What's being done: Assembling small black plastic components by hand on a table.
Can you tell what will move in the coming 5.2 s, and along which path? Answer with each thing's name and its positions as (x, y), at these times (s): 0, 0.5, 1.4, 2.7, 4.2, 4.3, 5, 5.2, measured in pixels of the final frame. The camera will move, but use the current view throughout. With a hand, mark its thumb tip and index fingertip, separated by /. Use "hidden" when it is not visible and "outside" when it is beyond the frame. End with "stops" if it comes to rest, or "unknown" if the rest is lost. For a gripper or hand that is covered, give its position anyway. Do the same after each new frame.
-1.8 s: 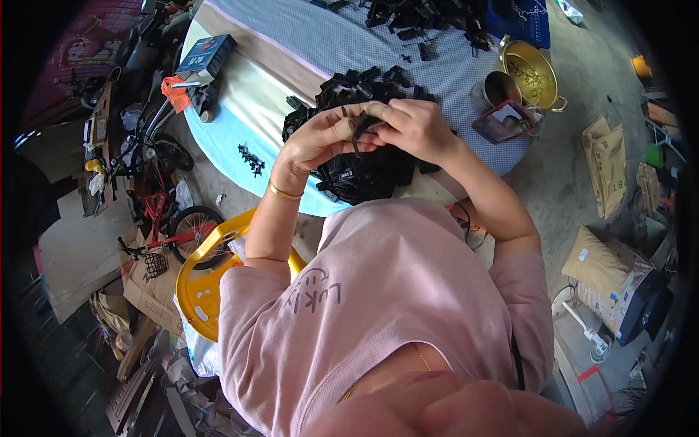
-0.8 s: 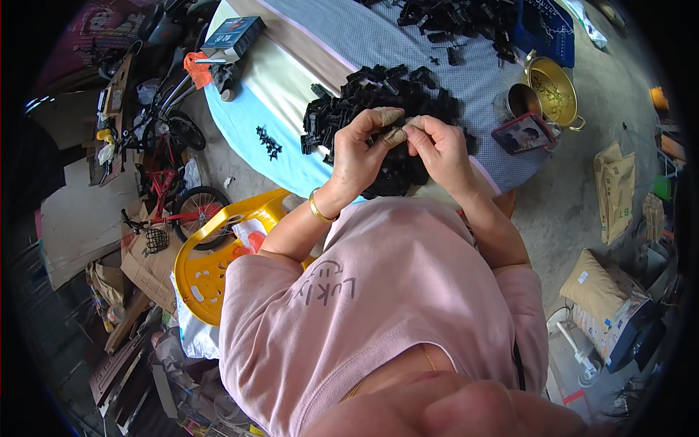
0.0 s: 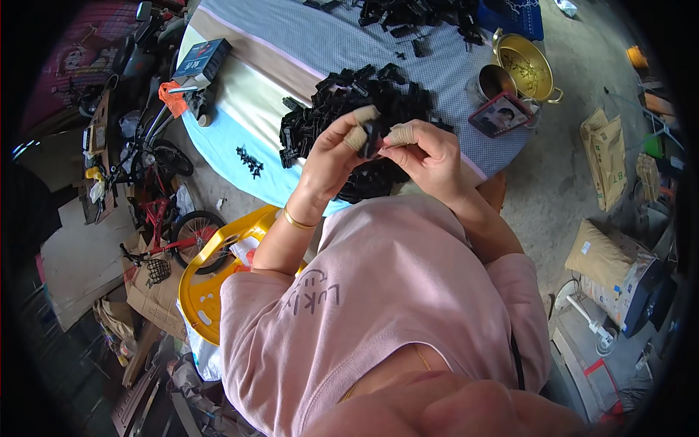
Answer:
black plastic part: hidden hidden hidden (355, 121) (381, 134) (385, 136) (379, 142) (376, 126)
left hand: (360, 127)/(371, 112) (376, 145)/(369, 121) (365, 139)/(366, 130) (352, 115)/(369, 96) (384, 144)/(375, 108) (386, 148)/(379, 109) (377, 152)/(374, 146) (376, 141)/(370, 130)
right hand: (385, 148)/(389, 141) (391, 129)/(381, 130) (375, 138)/(367, 139) (373, 125)/(365, 106) (384, 137)/(387, 124) (381, 139)/(385, 125) (393, 144)/(387, 130) (397, 133)/(391, 136)

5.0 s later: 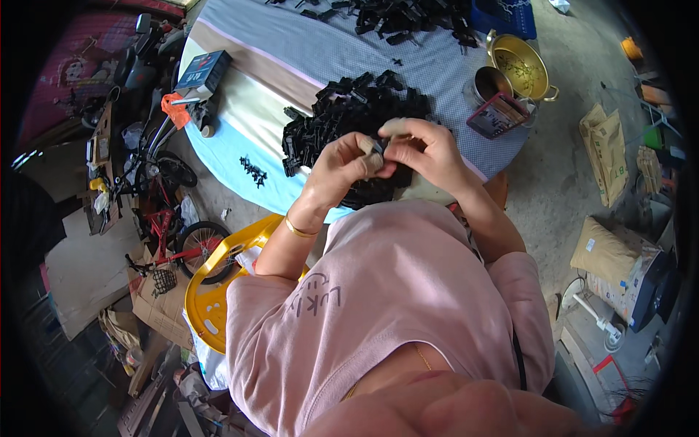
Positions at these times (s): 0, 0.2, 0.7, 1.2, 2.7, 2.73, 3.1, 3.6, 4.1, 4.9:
black plastic part: (379, 147) (376, 132) (377, 134) (365, 111) hidden hidden hidden hidden hidden hidden
black plastic part: hidden hidden hidden hidden (342, 118) (344, 119) (364, 127) (368, 140) (388, 139) (375, 137)
small blue-handled trimming knife: hidden hidden hidden hidden (394, 145) (394, 148) (398, 152) (403, 158) (409, 164) hidden
left hand: (377, 158)/(374, 152) (376, 147)/(370, 136) (377, 148)/(373, 130) (362, 118)/(362, 106) (359, 133)/(349, 105) (358, 133)/(349, 107) (377, 137)/(369, 114) (378, 147)/(373, 126) (379, 157)/(367, 113) (373, 149)/(367, 140)
right hand: (393, 149)/(387, 136) (397, 139)/(391, 142) (389, 139)/(386, 141) (377, 106)/(376, 113) (380, 121)/(370, 117) (385, 119)/(373, 116) (384, 132)/(374, 131) (382, 137)/(372, 141) (390, 140)/(389, 127) (390, 136)/(385, 124)

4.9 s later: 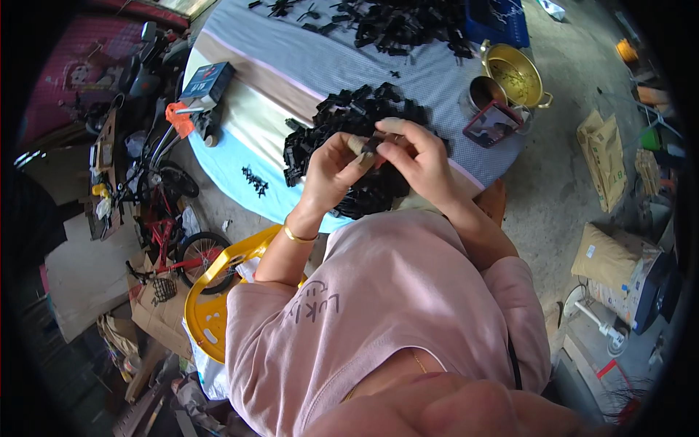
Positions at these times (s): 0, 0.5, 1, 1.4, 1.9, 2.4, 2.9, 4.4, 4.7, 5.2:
black plastic part: hidden hidden hidden hidden (393, 62) (354, 128) (358, 133) (378, 163) (371, 145) (371, 140)
left hand: (370, 157)/(363, 149) (370, 157)/(365, 138) (362, 152)/(359, 138) (344, 150)/(344, 131) (352, 146)/(345, 118) (369, 148)/(355, 103) (369, 147)/(360, 118) (369, 179)/(374, 162) (369, 161)/(365, 153) (372, 153)/(368, 133)
right hand: (386, 145)/(380, 133) (381, 150)/(380, 151) (370, 145)/(369, 150) (391, 63)/(397, 48) (398, 68)/(402, 67) (358, 136)/(353, 132) (381, 135)/(369, 129) (384, 154)/(378, 142) (388, 140)/(386, 132) (382, 144)/(379, 149)

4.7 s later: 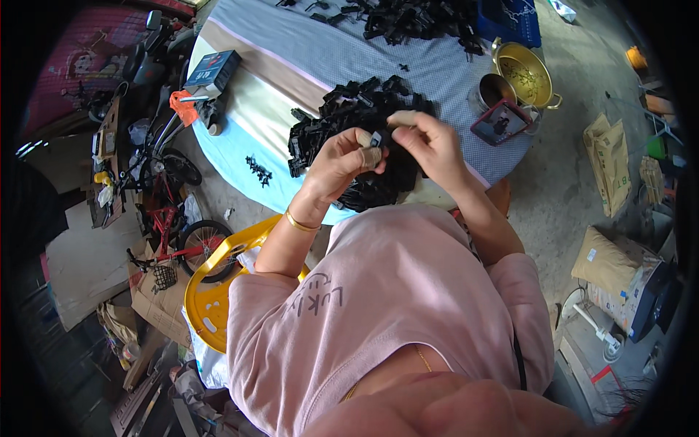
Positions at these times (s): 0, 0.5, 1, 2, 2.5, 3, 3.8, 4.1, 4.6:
black plastic part: (379, 139) (379, 134) (359, 116) hidden hidden hidden hidden hidden hidden
black plastic part: hidden hidden hidden (373, 81) (364, 104) (386, 127) (380, 143) (387, 142) (384, 136)
small blue-handled trimming knife: hidden hidden (404, 142) (402, 148) (403, 157) (403, 166) (411, 175) (414, 178) hidden
left hand: (376, 155)/(372, 146) (380, 146)/(377, 126) (364, 128)/(359, 108) (368, 90)/(379, 66) (371, 120)/(361, 85) (388, 137)/(384, 123) (388, 148)/(383, 135) (388, 149)/(382, 136) (388, 145)/(379, 128)
right hand: (397, 134)/(394, 126) (391, 138)/(387, 142) (375, 99)/(379, 106) (384, 114)/(384, 113) (383, 145)/(385, 131) (403, 134)/(396, 136) (395, 143)/(391, 148) stops

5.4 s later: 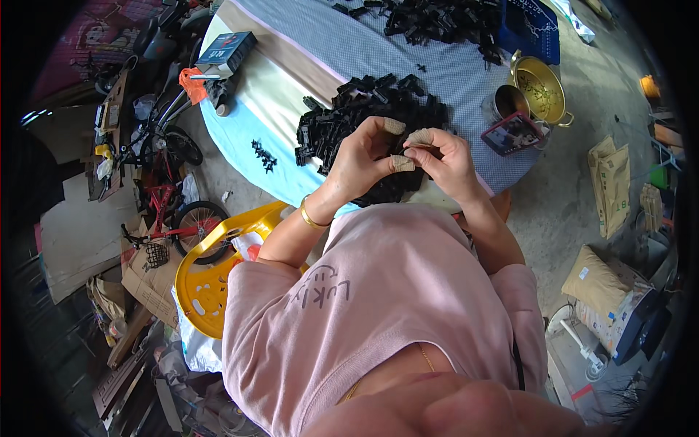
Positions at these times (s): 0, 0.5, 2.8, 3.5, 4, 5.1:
black plastic part: (399, 145) (387, 133) hidden hidden hidden hidden
black plastic part: hidden hidden hidden hidden (413, 36) (417, 143)
small blue-handled trimming knife: hidden (423, 170) (421, 106) hidden hidden hidden
left hand: (409, 164)/(401, 131) (380, 129)/(390, 123) (346, 134)/(351, 124) (412, 48)/(406, 34) (413, 41)/(410, 34) (418, 136)/(418, 129)
right hand: (409, 151)/(405, 146) (433, 126)/(414, 133) (409, 75)/(393, 65) (410, 188)/(403, 181) (419, 171)/(412, 163) (429, 157)/(435, 137)

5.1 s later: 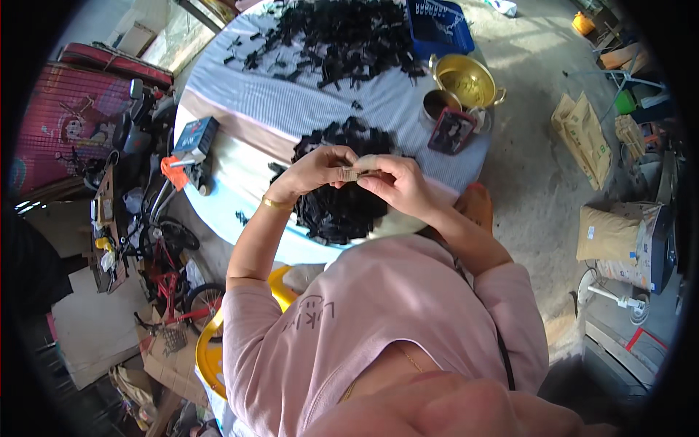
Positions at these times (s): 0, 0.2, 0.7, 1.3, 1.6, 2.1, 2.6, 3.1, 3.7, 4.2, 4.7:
black plastic part: (356, 174) (351, 187) (353, 191) (348, 183) (349, 189) (371, 181) (353, 201) (347, 179) (348, 185) hidden hidden
small blue-handled trimming knife: hidden hidden hidden hidden (382, 212) (386, 190) hidden hidden hidden (390, 154) hidden
left hand: (355, 168)/(356, 162) (345, 183)/(354, 173) (366, 203)/(353, 175) (355, 190)/(346, 177) (356, 193)/(350, 179) (354, 209)/(343, 173) (345, 215)/(354, 195) (348, 191)/(343, 176) (346, 191)/(343, 179) (315, 184)/(308, 169) (327, 195)/(323, 178)
right hand: (368, 181)/(366, 162) (354, 207)/(356, 199) (360, 197)/(362, 194) (360, 185)/(356, 188) (358, 187)/(355, 192) (373, 175)/(370, 165) (360, 192)/(358, 182) (361, 181)/(357, 182) (354, 184)/(355, 190) (364, 131)/(366, 128) (363, 84)/(364, 82)

